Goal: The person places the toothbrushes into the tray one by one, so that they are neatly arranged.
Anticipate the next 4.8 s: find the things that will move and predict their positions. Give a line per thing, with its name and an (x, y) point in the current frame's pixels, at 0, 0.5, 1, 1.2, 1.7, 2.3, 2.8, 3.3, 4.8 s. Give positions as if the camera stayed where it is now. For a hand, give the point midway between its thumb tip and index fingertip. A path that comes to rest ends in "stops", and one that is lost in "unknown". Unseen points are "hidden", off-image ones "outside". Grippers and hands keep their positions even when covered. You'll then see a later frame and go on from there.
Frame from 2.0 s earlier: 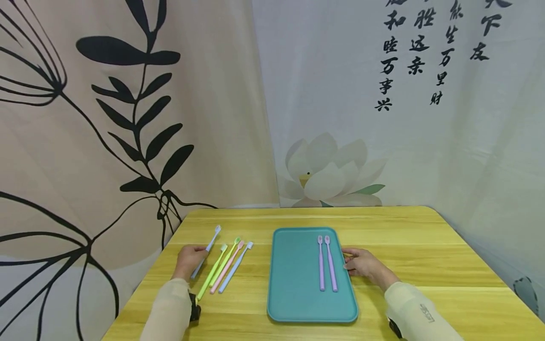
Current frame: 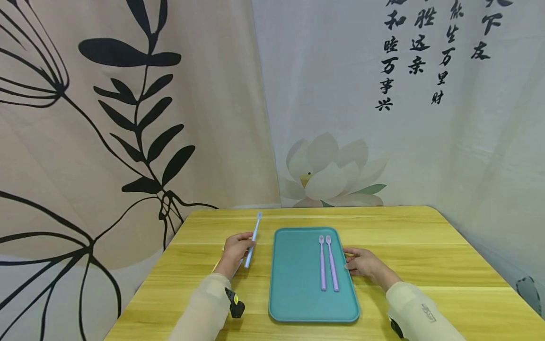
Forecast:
light blue toothbrush: (254, 240) (266, 241) (280, 244) (286, 245) (297, 250) (308, 258) (312, 263) stops
left hand: (250, 238) (263, 240) (277, 242) (283, 244) (294, 248) (304, 257) (308, 262) (309, 264) (302, 252)

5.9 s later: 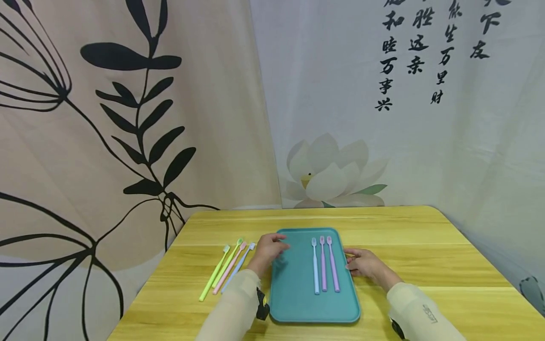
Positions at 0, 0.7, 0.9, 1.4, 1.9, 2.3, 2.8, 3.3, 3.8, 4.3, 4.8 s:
left hand: (283, 241) (266, 240) (259, 237) (242, 233) (224, 236) (216, 243) (213, 256) (214, 261) stops

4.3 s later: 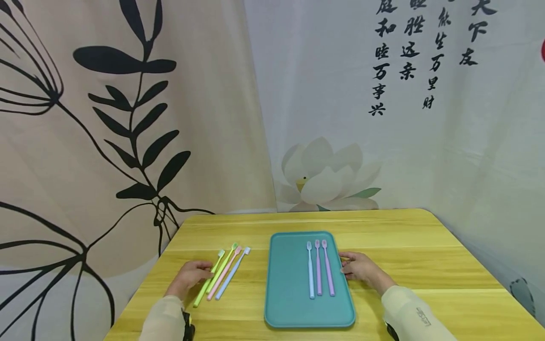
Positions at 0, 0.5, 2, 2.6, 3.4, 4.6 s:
lime green toothbrush: (209, 278) (208, 277) (226, 254) (241, 252) (257, 251) (278, 252)
left hand: (208, 270) (209, 269) (224, 245) (239, 243) (255, 243) (275, 243)

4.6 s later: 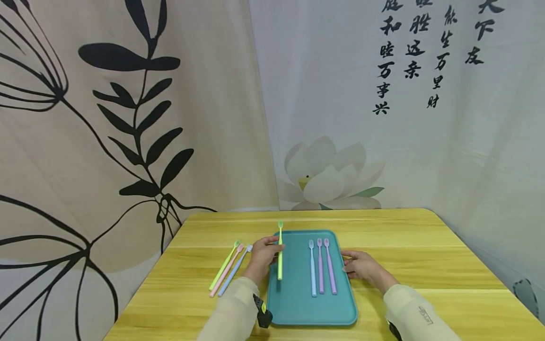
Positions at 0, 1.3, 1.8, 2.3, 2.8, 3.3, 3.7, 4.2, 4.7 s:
lime green toothbrush: (280, 250) (301, 261) (304, 264) (306, 266) stops
left hand: (277, 242) (298, 254) (301, 257) (302, 259) (303, 263) (302, 262) (299, 256) (292, 250) (283, 243)

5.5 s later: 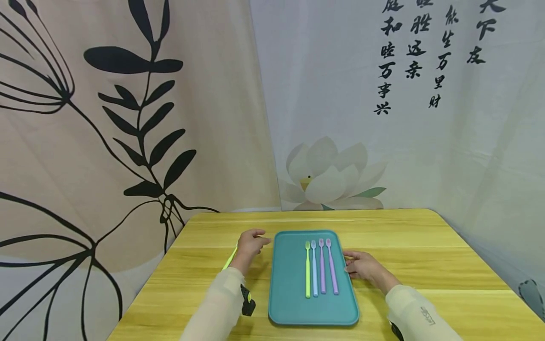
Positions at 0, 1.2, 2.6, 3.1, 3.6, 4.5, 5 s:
left hand: (263, 236) (234, 239) (221, 253) (222, 257) (222, 261) stops

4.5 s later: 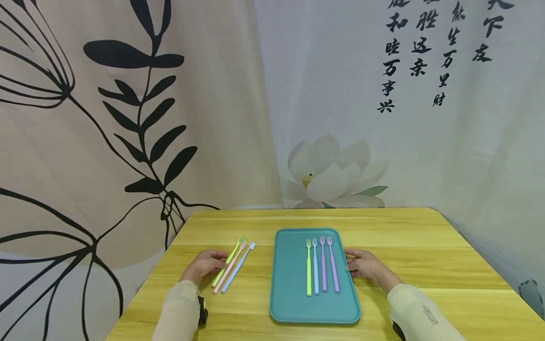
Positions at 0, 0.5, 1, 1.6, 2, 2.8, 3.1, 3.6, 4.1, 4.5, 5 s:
lime green toothbrush: (227, 262) (226, 263) (225, 263) (225, 259) (226, 252) (247, 246) (256, 245) (267, 247) (283, 252) (291, 257) (299, 263)
left hand: (223, 261) (223, 259) (223, 262) (221, 258) (222, 250) (243, 244) (252, 243) (264, 244) (280, 249) (287, 254) (295, 262)

